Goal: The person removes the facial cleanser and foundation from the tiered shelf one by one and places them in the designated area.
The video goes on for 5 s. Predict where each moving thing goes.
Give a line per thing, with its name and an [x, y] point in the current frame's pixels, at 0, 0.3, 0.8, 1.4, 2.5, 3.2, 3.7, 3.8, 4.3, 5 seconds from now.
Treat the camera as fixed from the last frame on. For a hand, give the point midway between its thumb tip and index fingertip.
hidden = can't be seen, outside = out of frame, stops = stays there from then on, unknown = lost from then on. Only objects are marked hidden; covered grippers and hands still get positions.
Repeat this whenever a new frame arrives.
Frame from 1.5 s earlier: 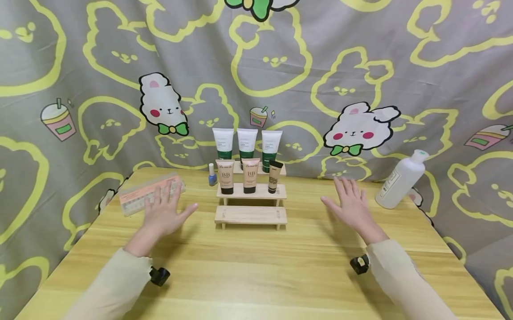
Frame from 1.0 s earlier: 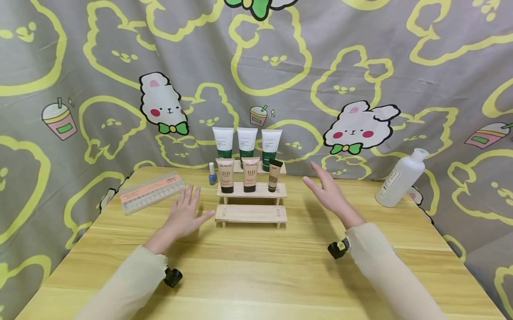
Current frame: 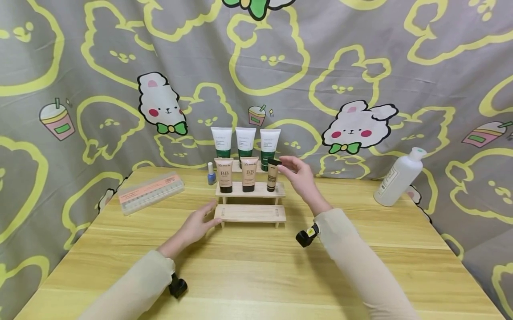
slim beige and black foundation tube: [273, 175] [273, 175] [273, 176] [283, 178] [309, 210] [309, 218] stops
right hand: [279, 162] [279, 164] [280, 164] [291, 162] [316, 196] [311, 203] [313, 203] [314, 203] [317, 199] [292, 166]

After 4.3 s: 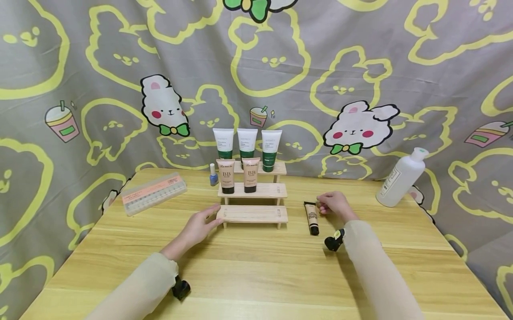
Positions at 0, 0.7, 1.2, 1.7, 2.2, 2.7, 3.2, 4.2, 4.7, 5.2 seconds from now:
beige BB cream tube with black cap: [251, 175] [251, 175] [251, 175] [251, 175] [250, 175] [253, 176] [268, 178] [333, 200] [343, 216] [341, 219]
right hand: [319, 199] [293, 167] [265, 162] [255, 161] [254, 163] [257, 162] [275, 160] [343, 180] [350, 198] [346, 202]

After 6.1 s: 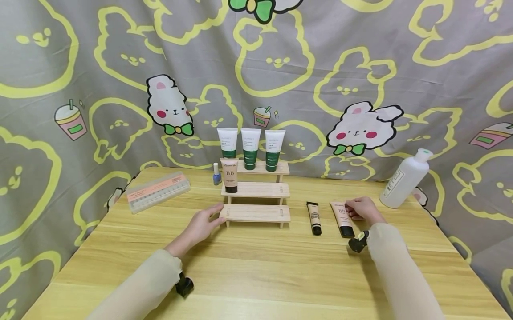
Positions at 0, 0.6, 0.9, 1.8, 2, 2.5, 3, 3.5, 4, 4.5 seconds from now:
beige BB cream tube with black cap: [230, 175] [230, 175] [230, 175] [230, 175] [230, 175] [230, 175] [231, 176] [248, 179] [282, 181] [334, 187]
right hand: [347, 206] [343, 183] [326, 169] [249, 163] [241, 161] [232, 161] [233, 162] [252, 161] [289, 160] [341, 165]

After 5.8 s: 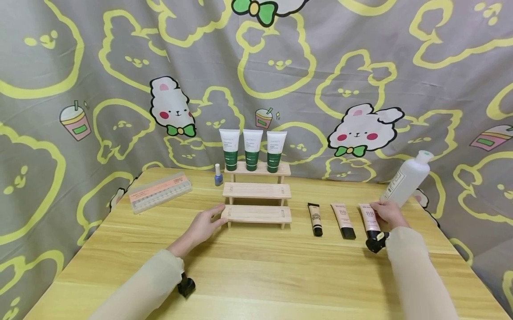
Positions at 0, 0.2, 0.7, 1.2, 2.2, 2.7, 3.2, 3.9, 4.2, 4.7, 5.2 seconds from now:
white and green facial cleanser tube: [275, 151] [275, 151] [275, 151] [275, 151] [275, 151] [275, 151] [276, 152] [280, 155] [287, 160] [303, 197] [317, 249]
right hand: [374, 207] [375, 207] [378, 208] [374, 192] [305, 145] [286, 134] [284, 135] [289, 142] [299, 145] [316, 178] [324, 226]

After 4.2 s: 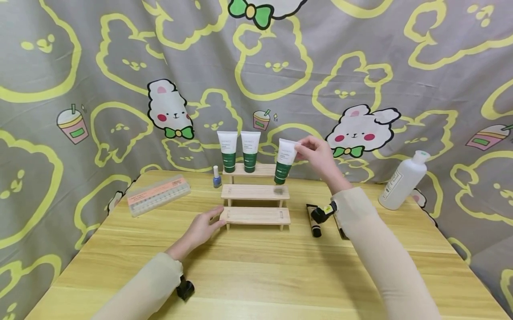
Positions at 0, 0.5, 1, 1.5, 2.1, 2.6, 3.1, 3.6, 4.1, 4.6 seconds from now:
white and green facial cleanser tube: [285, 161] [301, 198] [315, 250] [323, 283] [326, 289] stops
right hand: [297, 147] [314, 179] [322, 226] [326, 258] [330, 266] [331, 262] [324, 211] [289, 154] [264, 135] [258, 134]

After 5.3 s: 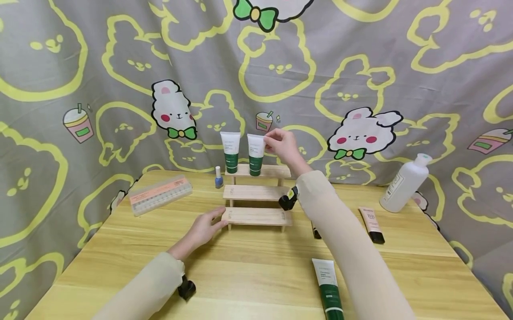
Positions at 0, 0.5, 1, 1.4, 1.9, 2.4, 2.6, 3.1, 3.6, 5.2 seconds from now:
white and green facial cleanser tube: [256, 155] [281, 168] [313, 193] [336, 236] [357, 275] [364, 289] [365, 291] [366, 284] stops
right hand: [265, 138] [292, 147] [325, 170] [343, 211] [363, 248] [370, 268] [370, 271] [371, 268] [337, 199] [237, 135]

